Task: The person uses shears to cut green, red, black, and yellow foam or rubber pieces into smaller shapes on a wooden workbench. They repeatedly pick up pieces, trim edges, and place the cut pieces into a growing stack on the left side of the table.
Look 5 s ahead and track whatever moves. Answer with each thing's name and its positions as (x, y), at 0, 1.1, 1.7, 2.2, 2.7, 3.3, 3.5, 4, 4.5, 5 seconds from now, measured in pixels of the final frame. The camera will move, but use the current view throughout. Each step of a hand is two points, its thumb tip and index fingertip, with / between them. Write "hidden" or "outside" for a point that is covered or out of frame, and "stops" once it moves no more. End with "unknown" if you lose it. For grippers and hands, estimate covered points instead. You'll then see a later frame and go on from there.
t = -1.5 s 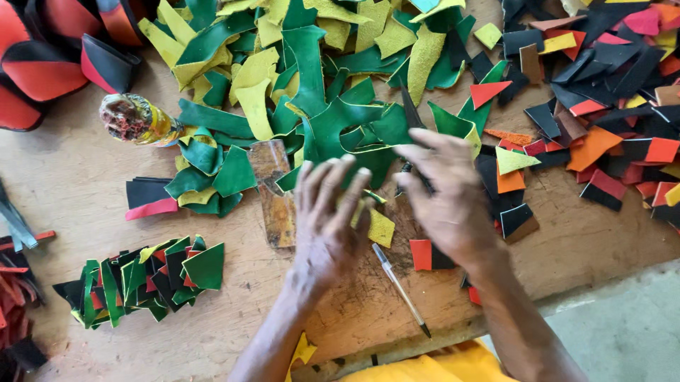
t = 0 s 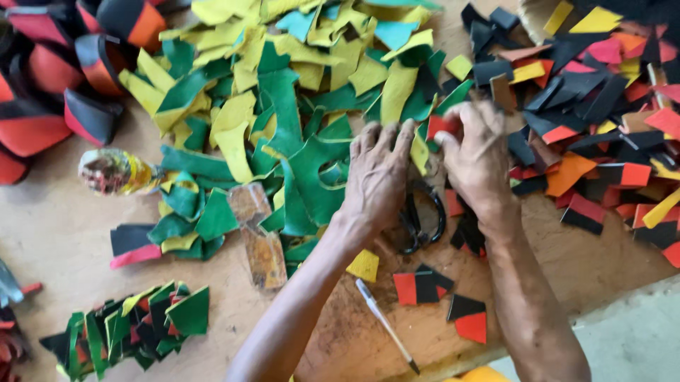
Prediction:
black-handled shears: (418, 204) (418, 204) (418, 204) (418, 204) (418, 204) (408, 161) (403, 151) (386, 152) stops
green triangular piece with yellow back: (499, 184) (499, 184) (499, 184) (499, 184) (471, 188) (462, 194) (428, 227) (415, 260) (411, 261) (433, 245)
red triangular piece: (440, 127) (460, 122) stops
left hand: (398, 164)/(409, 119) (434, 141)/(428, 136) (348, 119)/(342, 98) (406, 266)/(411, 201) (393, 229)/(394, 204) (423, 226)/(423, 206) (421, 218)/(416, 200) (411, 215)/(410, 203) (392, 237)/(401, 218) (392, 238)/(405, 222)
right hand: (440, 133)/(451, 117) (457, 141)/(460, 137) (445, 147)/(453, 145) (436, 188)/(438, 175) (466, 199)/(467, 163) (452, 204)/(458, 168) (430, 238)/(426, 200) (397, 290)/(433, 232) (411, 276)/(417, 239) (444, 243)/(442, 233)

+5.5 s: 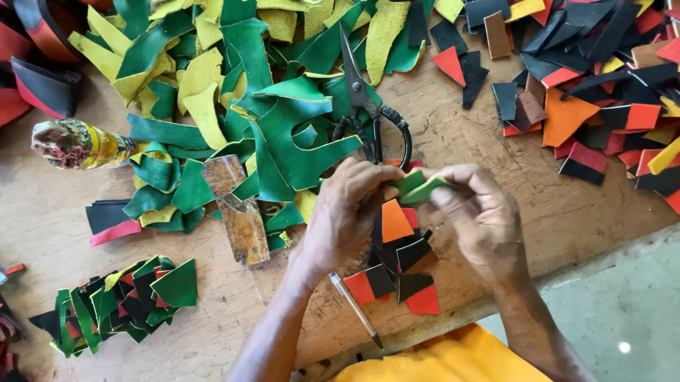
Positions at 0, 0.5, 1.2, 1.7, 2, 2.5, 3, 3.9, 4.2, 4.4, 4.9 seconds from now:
worn brown rectangular template plate: (237, 210) (237, 210) (237, 210) (237, 210) (237, 210) (237, 210) (237, 210) (237, 210) (237, 210) (246, 205) (217, 176)
red and black leather piece: hidden hidden (397, 211) (397, 211) (397, 211) (397, 211) (397, 211) (397, 211) (397, 211) (400, 228) (283, 167)
orange and black leather piece: (393, 223) (393, 223) (421, 183) (417, 168) stops
green triangular piece with yellow back: (424, 191) (450, 96) stops
small yellow-green scrap: (407, 181) (460, 40) stops
small black leather piece: hidden hidden (391, 230) (394, 229) (386, 212) (415, 212) (418, 208) hidden hidden hidden hidden
yellow leather strip: (307, 205) (307, 205) (307, 205) (307, 205) (307, 205) (307, 205) (307, 205) (334, 227) (317, 221) stops
left hand: (395, 192)/(399, 173) (366, 218)/(367, 199) (346, 220)/(338, 208) (349, 208)/(343, 200) (361, 206)/(359, 190) (376, 227)/(369, 216) (365, 231)/(366, 216) (328, 211)/(319, 206) (269, 222)/(238, 201) (274, 226)/(221, 196) (223, 182)/(222, 176)
right hand: (437, 191)/(434, 179) (409, 217)/(422, 182) (434, 185)/(437, 170) (392, 224)/(400, 209) (400, 210)/(413, 193) (427, 208)/(428, 191) (430, 203)/(434, 186) (385, 262)/(384, 215) (396, 238)/(401, 195) (408, 229)/(419, 201) (304, 153)/(300, 136)

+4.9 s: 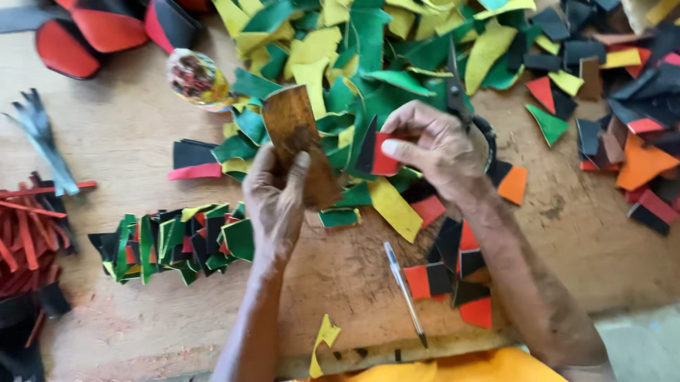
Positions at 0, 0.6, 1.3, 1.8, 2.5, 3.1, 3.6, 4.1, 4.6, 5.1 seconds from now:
black-handled shears: (459, 106) (459, 106) (459, 106) (459, 106) (471, 102) (497, 116) (452, 171) (436, 192) (408, 203) (404, 198)
worn brown rectangular template plate: (301, 146) (349, 151) (355, 151) (350, 152) (350, 160) (345, 162) stops
red and black leather piece: (378, 151) (350, 150) (358, 154) (353, 161) (352, 166) (344, 168) (340, 171) (321, 162) (342, 152) (339, 153)
left hand: (304, 153)/(303, 148) (343, 171)/(342, 136) (348, 172)/(347, 134) (361, 175)/(347, 135) (356, 175)/(327, 132) (356, 181)/(321, 150) (338, 171)/(329, 151) (321, 155)/(315, 140) (359, 153)/(349, 124) (360, 153)/(350, 119)
right hand: (387, 147)/(389, 130) (375, 152)/(383, 118) (382, 144)/(376, 130) (376, 145)/(371, 142) (460, 153)/(489, 131) (494, 166)/(506, 140) (427, 220)/(446, 197) (420, 226)/(432, 226) (391, 253)/(385, 222) (388, 252)/(397, 234)

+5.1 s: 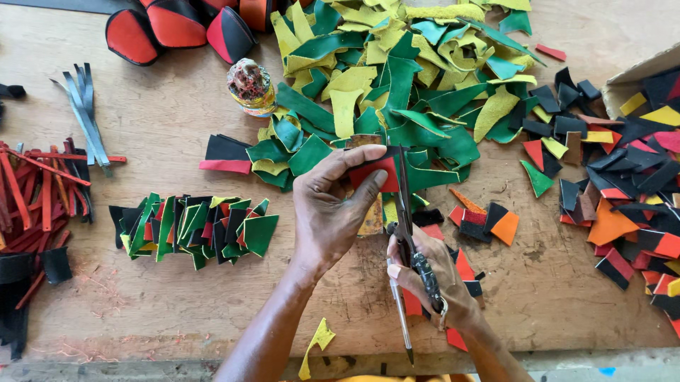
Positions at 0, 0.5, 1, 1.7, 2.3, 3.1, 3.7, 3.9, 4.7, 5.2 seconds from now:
black-handled shears: (407, 225) (402, 222) (409, 219) (453, 195) (465, 176) stops
worn brown rectangular template plate: (368, 191) (368, 191) (368, 191) (368, 191) (368, 191) (365, 184) (371, 187) (376, 184) (368, 191) (347, 182)
red and black leather piece: (375, 172) (374, 174) (382, 183) (382, 184) (364, 184) (355, 190) (359, 192) (365, 190) (359, 198) (339, 190)
left hand: (384, 178)/(381, 150) (384, 178)/(382, 150) (390, 185)/(390, 162) (388, 191)/(377, 161) (338, 174)/(334, 158) (344, 193)/(342, 177) (344, 191)/(343, 174) (332, 179)/(344, 173) (343, 193)/(346, 188) (333, 186)/(328, 177)
right hand: (388, 271)/(395, 257) (388, 259)/(393, 261) (387, 254)/(394, 255) (428, 228)/(449, 226) (376, 188)/(377, 176) (378, 185)/(375, 173) (373, 192)/(377, 175) (376, 191)/(381, 172) (369, 204)/(370, 172) (408, 170)/(408, 151)

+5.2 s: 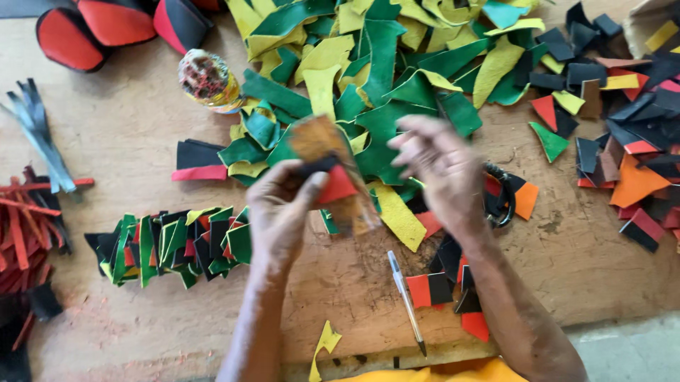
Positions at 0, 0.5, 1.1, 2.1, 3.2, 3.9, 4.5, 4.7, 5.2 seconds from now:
worn brown rectangular template plate: (335, 175) (297, 167) (263, 156) (320, 172) (327, 175) (328, 179) (323, 176) (338, 195) (333, 196)
red and black leather piece: (330, 179) (295, 173) (266, 166) (318, 179) (326, 181) (326, 186) (323, 186) (341, 198) (336, 199)
long green leather strip: (276, 94) (276, 94) (276, 94) (276, 94) (276, 94) (276, 94) (276, 94) (276, 94) (313, 69)
left hand: (323, 176)/(317, 165) (285, 175)/(276, 164) (252, 172)/(247, 164) (313, 177)/(308, 160) (323, 178)/(316, 168) (325, 180)/(319, 169) (324, 182)/(321, 172) (338, 191)/(332, 180) (333, 192)/(329, 182)
right hand: (406, 148)/(405, 126) (422, 140)/(436, 125) (386, 171)/(422, 122) (377, 213)/(382, 197) (384, 134)/(379, 113) (369, 52)/(368, 40) (321, 197)/(315, 190) (316, 123)/(315, 114) (324, 100)/(338, 94)

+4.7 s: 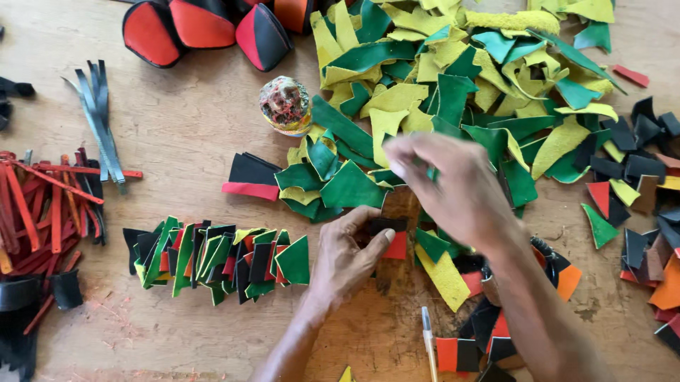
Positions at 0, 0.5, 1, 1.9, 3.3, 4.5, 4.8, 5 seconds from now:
worn brown rectangular template plate: (395, 239) (393, 239) (395, 242) (393, 232) (371, 224) (382, 216) stops
red and black leather piece: (390, 239) (386, 239) (388, 241) (386, 232) (363, 225) (375, 217) stops
long green leather strip: (342, 127) (381, 104) (415, 118) hidden hidden hidden hidden hidden
left hand: (390, 231)/(383, 218) (385, 232)/(380, 220) (388, 233)/(384, 217) (385, 226)/(380, 214) (360, 216)/(356, 208) (374, 212)/(367, 200) stops
right hand: (392, 164)/(391, 155) (387, 135)/(401, 133) (421, 130)/(429, 129) (484, 135)/(477, 130) (388, 94)/(402, 95) (538, 166)/(544, 133) (488, 211)/(489, 208) (454, 236)/(468, 224)

